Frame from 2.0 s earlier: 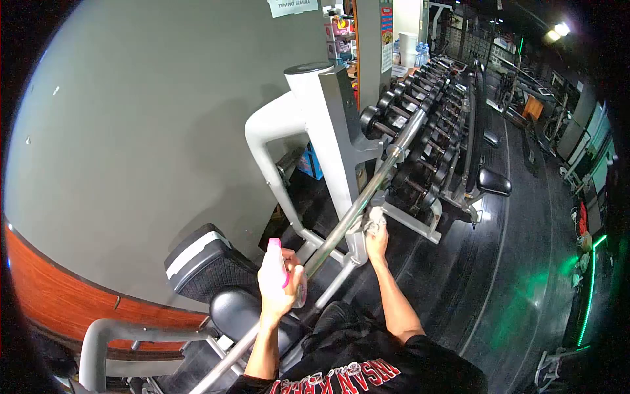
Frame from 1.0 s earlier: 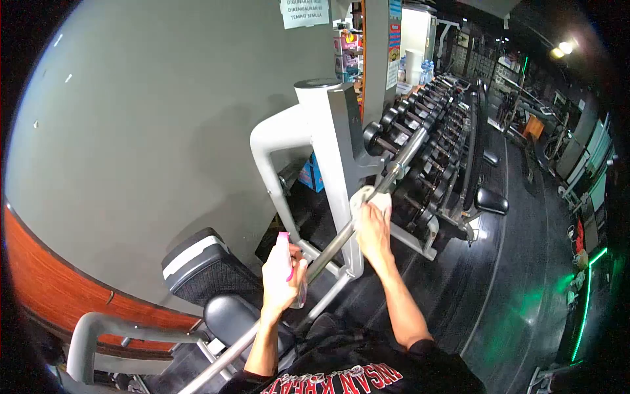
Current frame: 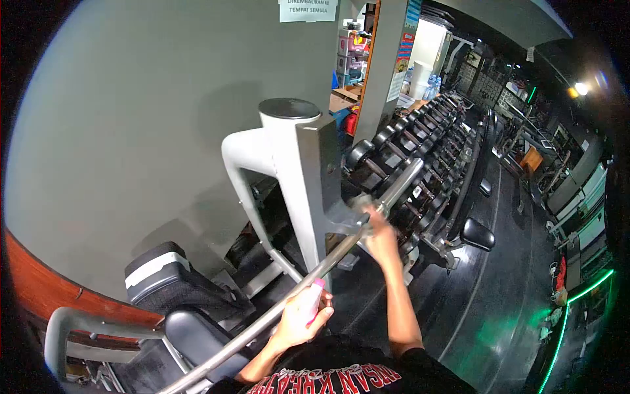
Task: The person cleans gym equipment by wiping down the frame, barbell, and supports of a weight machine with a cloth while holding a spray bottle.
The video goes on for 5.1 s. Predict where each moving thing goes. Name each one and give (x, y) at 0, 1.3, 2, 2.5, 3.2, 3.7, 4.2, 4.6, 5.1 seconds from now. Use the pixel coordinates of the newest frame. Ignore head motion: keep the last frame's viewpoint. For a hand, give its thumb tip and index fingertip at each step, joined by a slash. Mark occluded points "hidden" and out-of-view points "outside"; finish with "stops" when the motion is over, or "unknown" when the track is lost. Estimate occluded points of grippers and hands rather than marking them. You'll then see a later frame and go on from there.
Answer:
clear spray bottle with pink trigger: (313, 302) (367, 274) (411, 294) (434, 307) (450, 324) (426, 305) (406, 275) (405, 266) (394, 270)
off-white cleaning cloth: (364, 209) (346, 227) (351, 252) (363, 220) (363, 243) (384, 242) (347, 244) (357, 233) (364, 230)
left hand: (330, 307)/(326, 296) (381, 266)/(374, 260) (411, 283)/(401, 285) (440, 295)/(430, 292) (454, 310)/(449, 309) (429, 289)/(422, 291) (404, 261)/(395, 267) (401, 255)/(390, 260) (388, 257)/(376, 263)
right hand: (368, 226)/(368, 209) (350, 225)/(344, 216) (350, 237)/(344, 242) (372, 225)/(366, 209) (370, 225)/(360, 228) (385, 230)/(373, 230) (356, 237)/(340, 226) (369, 230)/(356, 227) (373, 220)/(360, 215)

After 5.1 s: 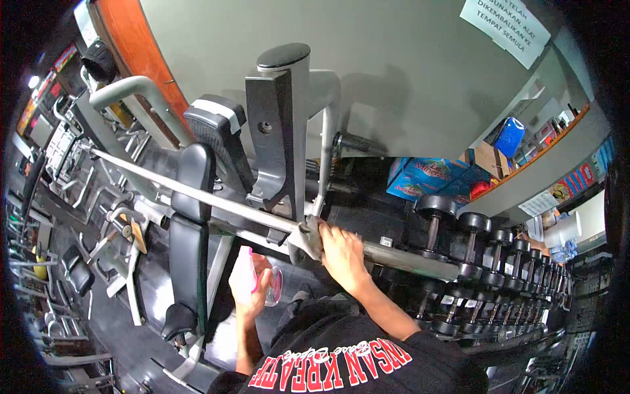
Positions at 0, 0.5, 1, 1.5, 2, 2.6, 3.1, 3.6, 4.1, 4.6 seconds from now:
clear spray bottle with pink trigger: (258, 278) (281, 279) (289, 275) (297, 276) (289, 279) (301, 280) (305, 280) (311, 282) (304, 281) (307, 278)
off-white cleaning cloth: (310, 236) (369, 245) (358, 251) (382, 256) (367, 249) (385, 253) (380, 253) (366, 244) (448, 270) (371, 263)
left hand: (269, 265)/(260, 255) (295, 274)/(291, 267) (303, 270)/(300, 264) (310, 273)/(308, 264) (301, 276)/(299, 266) (314, 281)/(314, 272) (318, 282)/(319, 273) (323, 283)/(324, 276) (318, 283)/(318, 276) (320, 277)/(321, 266)
right hand: (330, 243)/(324, 224) (372, 258)/(382, 236) (371, 260)/(375, 237) (390, 263)/(405, 240) (378, 266)/(377, 235) (388, 258)/(396, 244) (391, 268)/(388, 250) (371, 261)/(375, 244) (448, 277)/(457, 263) (380, 261)/(389, 244)

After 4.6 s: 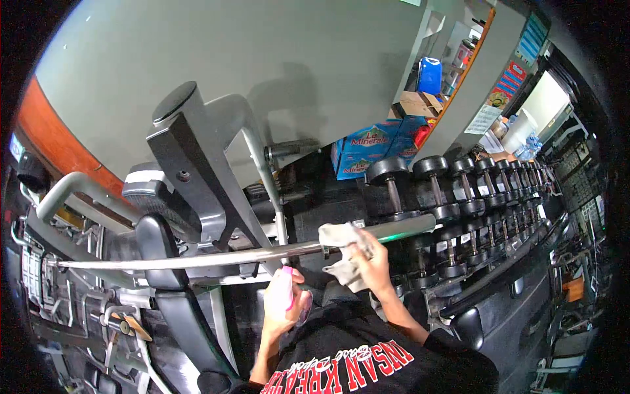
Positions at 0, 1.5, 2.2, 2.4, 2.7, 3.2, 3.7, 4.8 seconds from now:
clear spray bottle with pink trigger: (291, 295) (295, 247) (293, 222) (297, 243) (302, 272) (304, 249) (296, 250) (292, 235)
off-white cleaning cloth: (345, 252) (325, 162) (267, 82) (177, 131) (248, 223) (178, 125) (250, 166) (172, 104)
left hand: (303, 288)/(298, 278) (303, 223)/(295, 232) (302, 195)/(286, 202) (303, 216)/(291, 220) (304, 247)/(295, 251) (305, 221)/(292, 224) (294, 225)/(284, 233) (296, 214)/(283, 218)
right hand: (351, 246)/(352, 227) (322, 146)/(307, 148) (257, 104)/(266, 75) (206, 151)/(190, 118) (263, 219)/(242, 211) (213, 156)/(193, 121) (261, 169)/(250, 144) (189, 119)/(178, 86)

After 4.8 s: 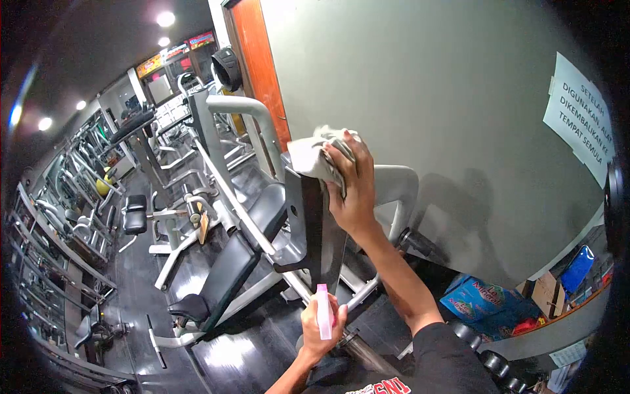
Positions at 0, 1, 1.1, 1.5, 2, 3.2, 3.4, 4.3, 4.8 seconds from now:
clear spray bottle with pink trigger: (325, 313) (328, 309) (326, 311) (326, 312) (336, 296) (358, 294) (356, 311) (355, 315) (353, 324)
off-white cleaning cloth: (321, 157) (304, 151) (315, 147) (356, 199) (416, 257) (401, 239) (418, 174) (402, 162) (420, 196)
left hand: (344, 305)/(333, 298) (347, 304)/(337, 296) (346, 303)/(337, 296) (346, 304)/(337, 296) (356, 289)/(349, 288) (378, 290)/(373, 285) (380, 300)/(373, 292) (379, 309)/(370, 302) (373, 318)/(366, 309)
right hand: (329, 177)/(332, 147) (322, 152)/(316, 137) (333, 148)/(327, 137) (365, 218)/(360, 203) (428, 252)/(426, 247) (424, 230)/(408, 221) (415, 181)/(420, 169) (415, 179)/(406, 165) (421, 192)/(419, 185)

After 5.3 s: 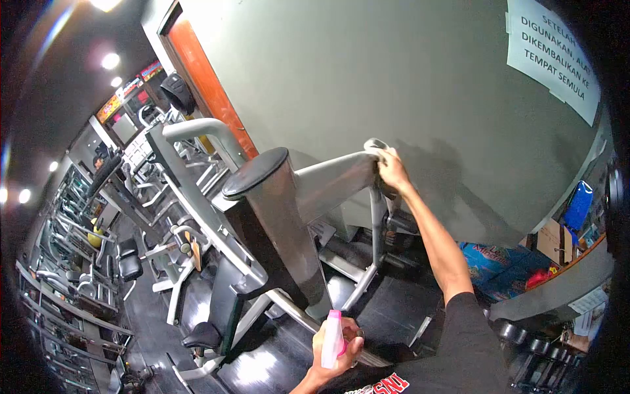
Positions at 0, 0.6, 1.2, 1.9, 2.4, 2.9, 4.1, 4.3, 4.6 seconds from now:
clear spray bottle with pink trigger: (335, 340) (338, 348) (338, 352) (330, 348) (326, 347) (327, 344) (329, 348) (327, 351) (326, 352)
off-white cleaning cloth: (376, 153) (352, 155) (321, 185) (353, 186) (356, 192) (328, 221) (319, 204) (359, 192) (359, 209)
left hand: (363, 335)/(350, 323) (364, 344)/(354, 330) (364, 349)/(352, 335) (355, 344)/(346, 333) (344, 339)/(336, 326) (345, 335)/(337, 324) (348, 342)/(333, 327) stops
right hand: (380, 161)/(376, 147) (359, 170)/(355, 155) (328, 218)/(316, 193) (345, 216)/(338, 195) (342, 217)/(339, 198) (330, 243)/(329, 226) (321, 225)/(313, 206) (350, 203)/(359, 189) (370, 192)/(375, 190)

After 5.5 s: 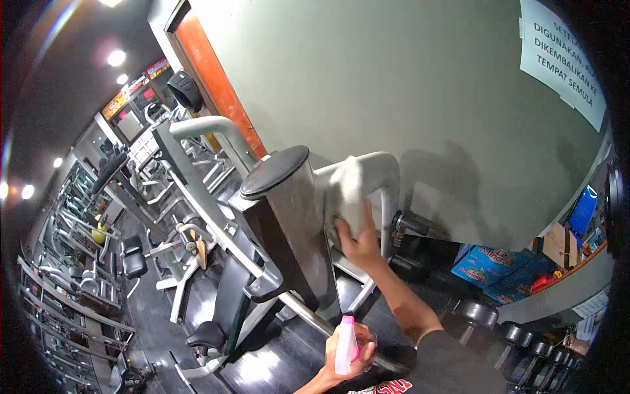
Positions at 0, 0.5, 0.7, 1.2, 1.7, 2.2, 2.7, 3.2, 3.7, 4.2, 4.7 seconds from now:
clear spray bottle with pink trigger: (350, 347) (352, 341) (353, 337) (365, 311) (347, 306) (344, 307) (352, 309) (348, 315) (342, 322) (338, 339) (324, 350)
off-white cleaning cloth: (345, 194) (354, 183) (355, 187) (349, 173) (402, 168) (396, 158) (353, 154) (401, 170) (383, 211) (373, 203) (361, 208)
left hand: (373, 340)/(363, 332) (378, 336)/(365, 325) (378, 333)/(367, 322) (385, 304)/(375, 298) (363, 295)/(356, 291) (358, 295)/(352, 295) (369, 300)/(361, 293) (363, 306)/(354, 300) (352, 310)/(342, 303) (347, 328)/(333, 315) (333, 339)/(319, 327)
right hand: (346, 216)/(347, 196) (361, 193)/(373, 157) (360, 199)/(373, 164) (358, 204)/(347, 181) (403, 169)/(406, 160) (394, 166)/(399, 153) (373, 169)/(357, 153) (405, 174)/(404, 170) (391, 201)/(391, 200) (377, 195)/(380, 190) (360, 209)/(364, 193)

